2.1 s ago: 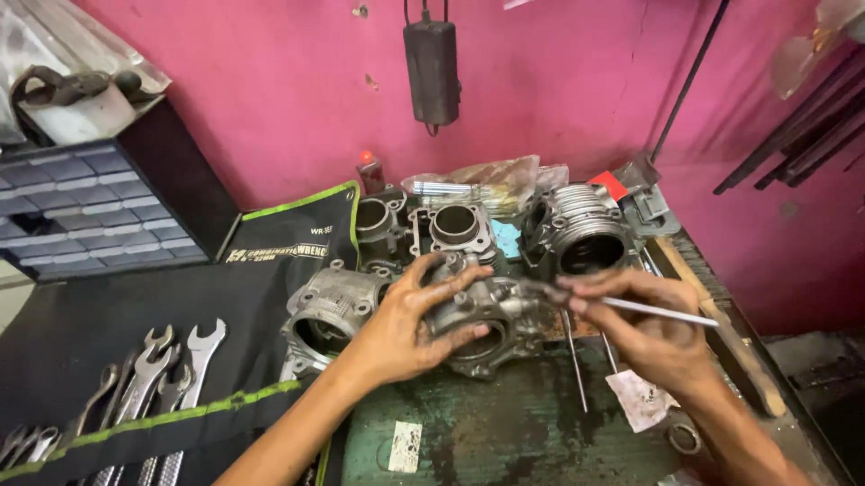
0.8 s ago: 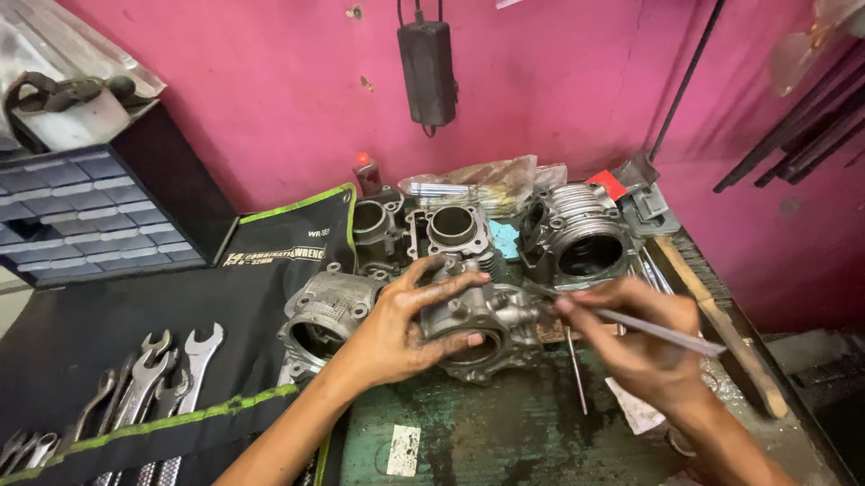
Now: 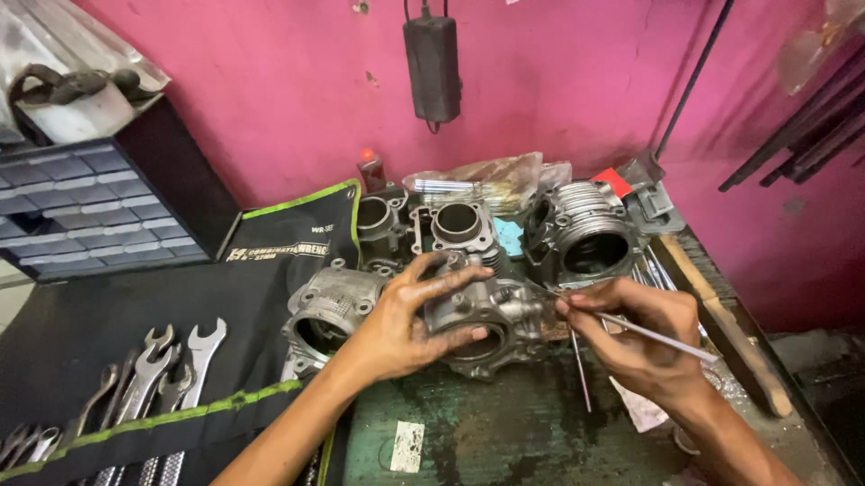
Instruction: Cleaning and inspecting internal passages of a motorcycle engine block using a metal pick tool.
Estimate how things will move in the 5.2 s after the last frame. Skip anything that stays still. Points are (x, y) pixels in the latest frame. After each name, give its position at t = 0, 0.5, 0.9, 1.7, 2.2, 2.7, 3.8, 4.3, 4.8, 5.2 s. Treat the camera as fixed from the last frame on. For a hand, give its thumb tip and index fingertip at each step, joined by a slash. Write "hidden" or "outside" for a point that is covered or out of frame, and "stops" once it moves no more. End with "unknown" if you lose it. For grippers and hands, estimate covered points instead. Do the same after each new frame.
thin metal pick tool: (632, 327) (637, 334) (623, 350) (626, 316) (618, 337) (618, 323) (630, 309) (622, 312) stops
right hand: (563, 307)/(576, 312) (558, 331)/(572, 326) (541, 344)/(556, 338) (569, 317)/(568, 292) (552, 323)/(554, 311) (550, 326)/(546, 306) (565, 306)/(565, 292) (558, 306)/(558, 297) (559, 304)/(559, 296) (552, 322)/(547, 306)

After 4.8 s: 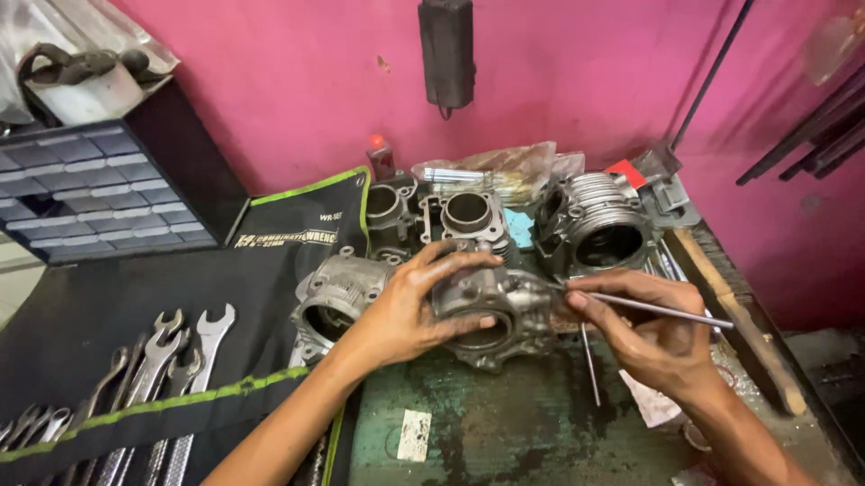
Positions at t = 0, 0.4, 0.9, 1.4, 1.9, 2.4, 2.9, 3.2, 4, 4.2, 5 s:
gray metal engine cylinder block: (491, 313) (494, 314) (497, 318) (499, 319) (495, 318) (496, 315) (507, 331) (488, 313) (486, 330) (484, 327) (463, 311)
thin metal pick tool: (641, 305) (634, 307) (660, 293) (655, 309) (658, 320) (669, 327) (669, 305) (633, 294) (586, 310) (631, 288) (604, 320)
left hand: (491, 326)/(497, 262) (494, 336)/(502, 266) (501, 341)/(512, 273) (503, 347)/(512, 276) (495, 341)/(500, 274) (497, 339)/(502, 272) (509, 385)/(524, 300) (485, 356)/(509, 284) (493, 397)/(479, 281) (488, 385)/(470, 290) (450, 368)/(461, 275)
right hand: (572, 296)/(572, 288) (564, 315)/(560, 298) (590, 282)/(591, 277) (588, 316)/(585, 298) (579, 314)/(586, 301) (582, 311)/(592, 305) (596, 287)/(602, 280) (588, 278)/(570, 267) (536, 306)/(534, 289) (586, 272)/(573, 255) (548, 325)/(553, 323)

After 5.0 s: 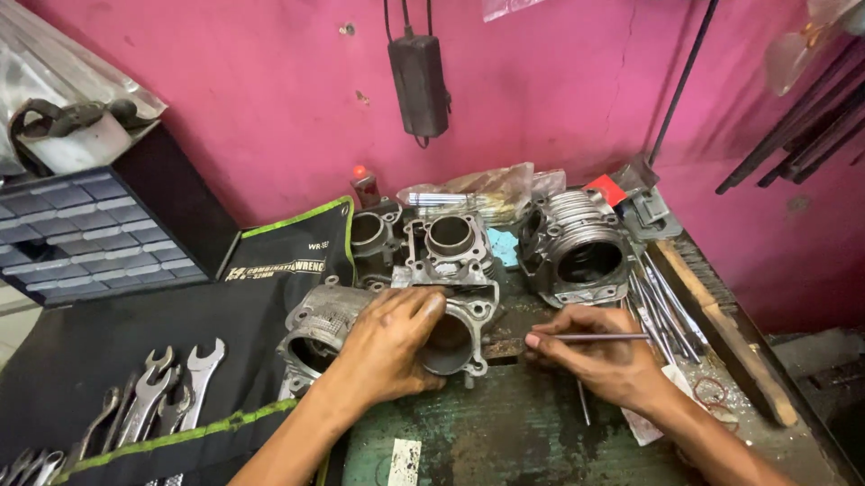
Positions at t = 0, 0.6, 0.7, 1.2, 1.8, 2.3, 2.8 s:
thin metal pick tool: (584, 337) (603, 328) (592, 337) (580, 345) (580, 331) (575, 335) (568, 323)
left hand: (438, 393)/(443, 299) (440, 392)/(462, 302) (442, 391)/(466, 309) (439, 394)/(450, 310) (443, 390)/(450, 310) (452, 394)/(458, 303) (450, 397)/(455, 300)
right hand: (530, 345)/(535, 343) (544, 335)/(548, 332) (534, 352)/(537, 343) (531, 355)/(531, 351) (537, 341)/(538, 332) (524, 344)/(525, 335) (522, 340)/(518, 334)

